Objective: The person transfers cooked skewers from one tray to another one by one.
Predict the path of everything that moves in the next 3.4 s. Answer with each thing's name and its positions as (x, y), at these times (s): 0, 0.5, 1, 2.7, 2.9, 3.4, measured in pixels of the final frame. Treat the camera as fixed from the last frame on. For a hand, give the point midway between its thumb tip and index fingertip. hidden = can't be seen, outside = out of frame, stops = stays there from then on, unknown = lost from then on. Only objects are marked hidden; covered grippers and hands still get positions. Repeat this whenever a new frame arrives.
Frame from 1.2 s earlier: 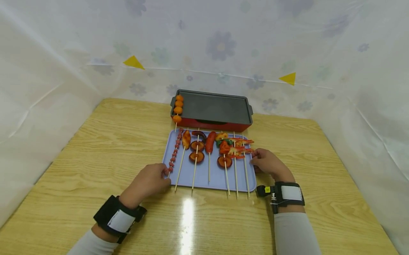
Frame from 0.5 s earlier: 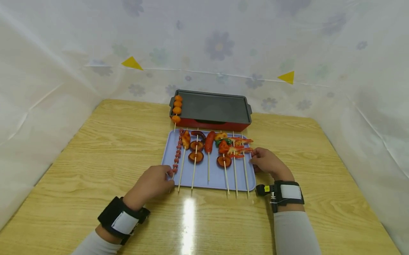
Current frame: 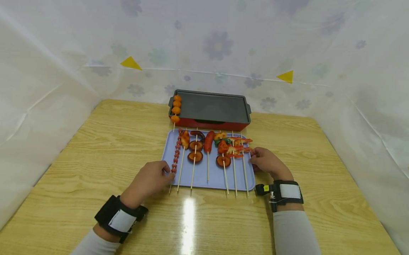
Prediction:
left hand: (174, 175) (182, 157) (179, 136) (177, 128) (177, 128) unknown

